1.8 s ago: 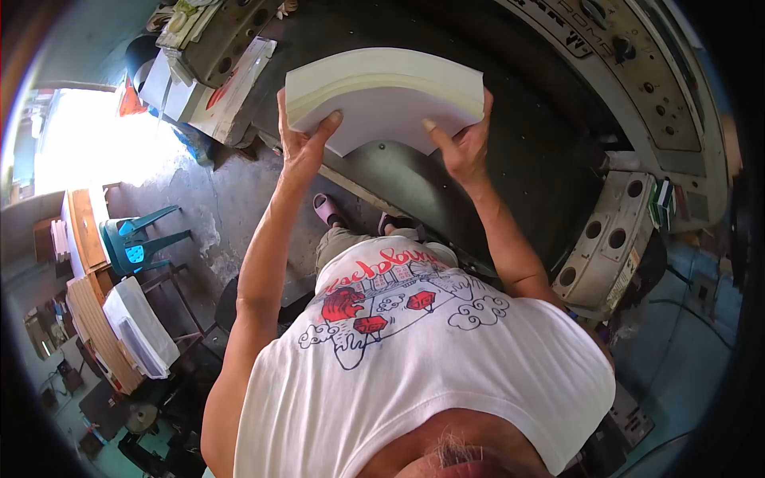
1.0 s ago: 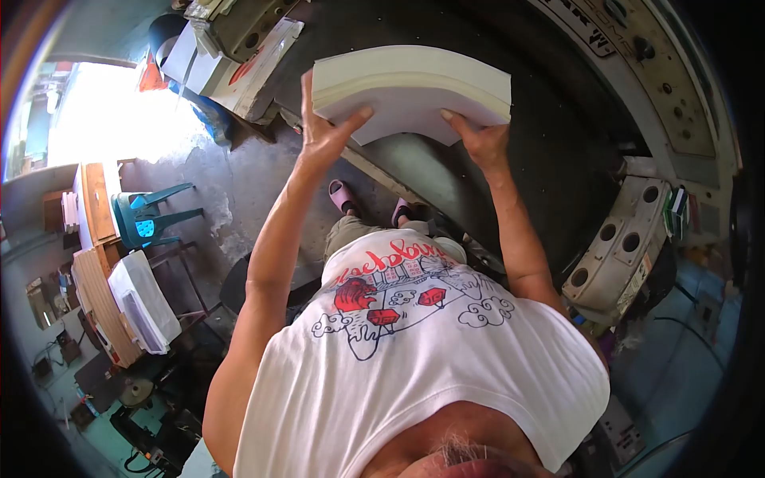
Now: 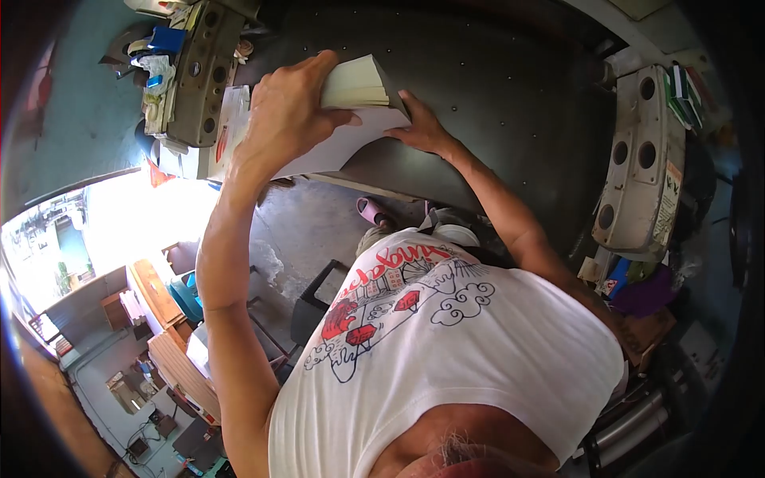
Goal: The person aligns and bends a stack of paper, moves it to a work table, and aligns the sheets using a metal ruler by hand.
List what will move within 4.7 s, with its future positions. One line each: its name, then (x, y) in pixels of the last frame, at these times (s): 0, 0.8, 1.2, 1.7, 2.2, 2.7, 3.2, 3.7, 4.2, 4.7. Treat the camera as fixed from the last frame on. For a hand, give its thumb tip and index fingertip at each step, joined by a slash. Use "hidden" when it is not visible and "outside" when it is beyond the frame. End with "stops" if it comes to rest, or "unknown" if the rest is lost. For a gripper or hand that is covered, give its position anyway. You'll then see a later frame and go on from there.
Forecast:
thick stack of white paper: (341, 117) (345, 51) (351, 51) (356, 53) (360, 54) (344, 96) (281, 204) (218, 254) (154, 213) (167, 152)
left hand: (352, 118)/(333, 78) (282, 80)/(273, 71) (301, 75)/(293, 68) (297, 78)/(292, 72) (303, 82)/(295, 74) (278, 91)/(280, 94) (216, 193)/(234, 184) (190, 244)/(200, 243) (132, 206)/(142, 204) (146, 140)/(160, 136)
right hand: (387, 129)/(394, 97) (413, 45)/(420, 23) (417, 50)/(430, 28) (421, 55)/(430, 31) (426, 58)/(432, 37) (421, 62)/(425, 60) (322, 163)/(335, 159) (230, 249)/(241, 242) (161, 206)/(172, 197) (169, 149)/(179, 146)

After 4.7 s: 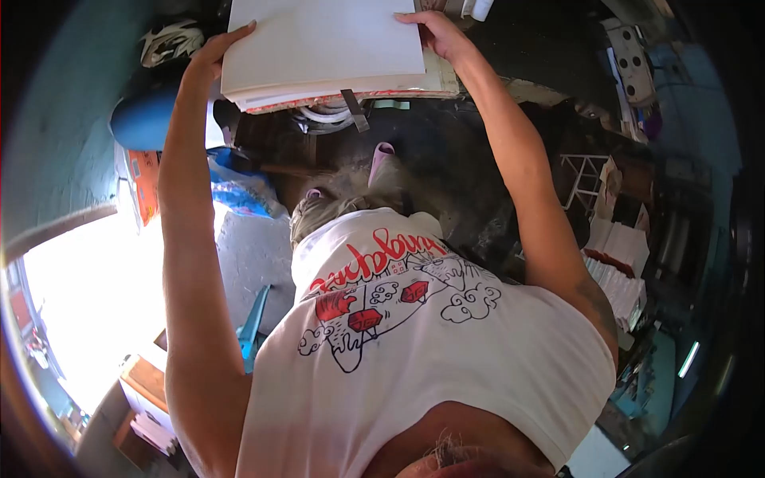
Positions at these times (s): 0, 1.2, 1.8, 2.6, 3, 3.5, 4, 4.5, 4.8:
thick stack of white paper: (323, 38) (324, 59) (325, 63) (321, 59) (317, 65) stops
left hand: (253, 24)/(259, 37) (259, 37)/(261, 49) (259, 38)/(263, 51) (258, 39)/(259, 46) (258, 40)/(263, 48) (258, 41)/(263, 47) (260, 41)/(256, 53) (266, 111)/(243, 98) (270, 101)/(246, 91)
right hand: (399, 12)/(396, 19) (388, 23)/(384, 23) (385, 27)/(386, 32) (384, 27)/(388, 19) (385, 28)/(386, 22) (385, 30)/(385, 29) stops

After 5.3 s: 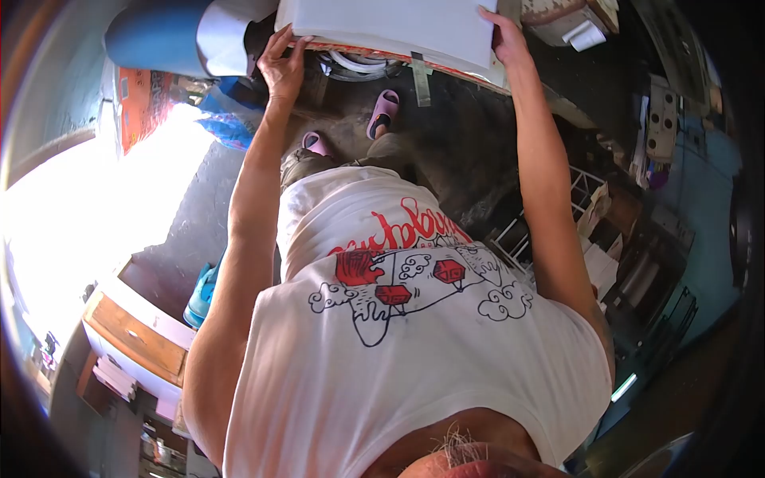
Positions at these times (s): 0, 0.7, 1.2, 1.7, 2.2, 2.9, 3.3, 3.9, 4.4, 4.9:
thick stack of white paper: (392, 24) (412, 3) (438, 5) (434, 3) (445, 6) (458, 6) (471, 7) (479, 10) (454, 5) outside
left hand: (307, 37)/(296, 25) (464, 69)/(501, 47) (476, 68)/(490, 33) (478, 66)/(485, 30) (475, 67)/(490, 31) (480, 75)/(495, 35) (486, 79)/(508, 41) (483, 82)/(508, 44) (476, 50)/(470, 3) (312, 27)/outside
right hand: (479, 8)/(474, 11) (475, 7)/(470, 4) (480, 7)/(473, 14) (479, 8)/(474, 14) (488, 12)/(476, 17) (484, 12)/(474, 12) (490, 12)/(480, 13) (465, 1)/(459, 6) (465, 7)/(461, 9) (467, 0)/(470, 2)

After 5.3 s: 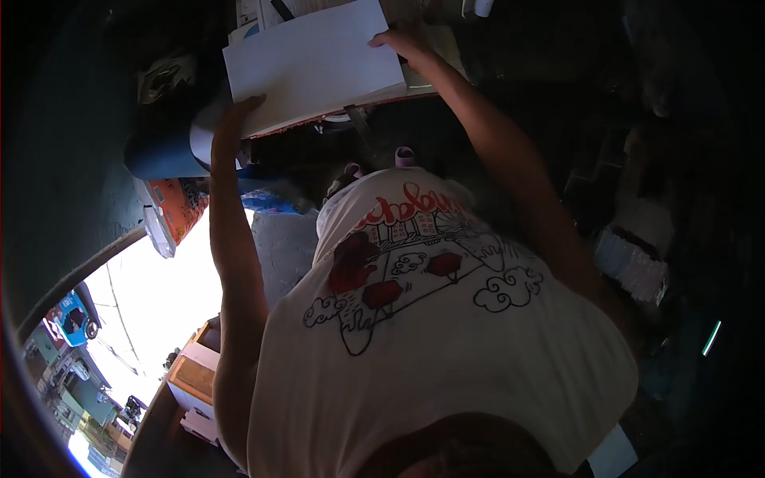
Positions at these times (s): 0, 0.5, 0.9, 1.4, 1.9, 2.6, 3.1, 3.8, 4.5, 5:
thick stack of white paper: (313, 66) (309, 61) (303, 63) (311, 59) (308, 60) (327, 58) (319, 63) (323, 61) (306, 67) (307, 64)
long metal ruler: (361, 124) (361, 124) (355, 118) (443, 137) (502, 84) (466, 59) stops
left hand: (256, 99)/(262, 98) (246, 97)/(253, 94) (249, 99)/(256, 94) (254, 92)/(253, 94) (252, 90)/(247, 93) (273, 47)/(255, 28) (387, 69)/(390, 65) (398, 67)/(389, 63) (335, 101)/(373, 102) (219, 140)/(261, 116)
right hand: (368, 42)/(371, 39) (376, 49)/(381, 39) (372, 129)/(379, 134) (511, 194)/(507, 195) (523, 148)/(517, 147) (403, 104)/(405, 89) (389, 120)/(394, 93) (403, 81)/(408, 69) (372, 57)/(367, 67) (382, 54)/(375, 61)

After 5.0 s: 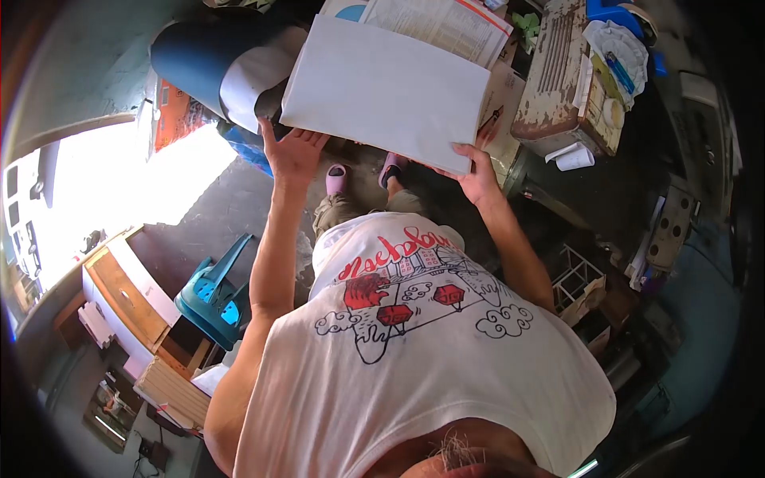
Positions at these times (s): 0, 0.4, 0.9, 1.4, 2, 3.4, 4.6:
thick stack of white paper: (386, 93) (390, 95) (393, 94) (385, 209) (541, 276) (607, 171) (595, 164)
left hand: (259, 120)/(312, 113) (295, 81)/(314, 73) (335, 61)/(345, 61) (315, 206)/(321, 176) (535, 288)/(531, 263) (593, 170)/(594, 153) (580, 155)/(575, 132)
right hand: (458, 145)/(446, 139) (469, 118)/(455, 113) (459, 119)/(446, 110) (451, 250)/(457, 217) (571, 307)/(575, 285) (620, 223)/(626, 212) (606, 214)/(619, 207)

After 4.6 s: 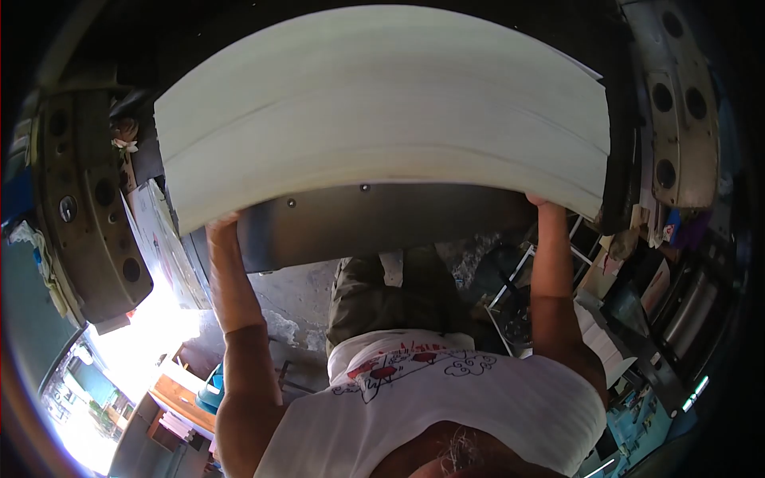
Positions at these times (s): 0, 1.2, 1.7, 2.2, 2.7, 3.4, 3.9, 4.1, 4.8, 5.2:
thick stack of white paper: (382, 108) (269, 408) (233, 400) (193, 392) (125, 367) (128, 285) (130, 292) stops
left hand: (246, 183)/(232, 148) (204, 412)/(212, 377) (193, 398)/(203, 378) (168, 390)/(179, 374) (104, 356)/(114, 343) (99, 286)/(112, 268) (104, 282)/(114, 264) stops
right hand: (506, 165)/(523, 134) (300, 440)/(316, 391) (236, 416)/(250, 387) (185, 400)/(198, 379) (124, 390)/(130, 369) (125, 287)/(139, 263) (118, 307)/(129, 274) (120, 299)/(134, 267) stops

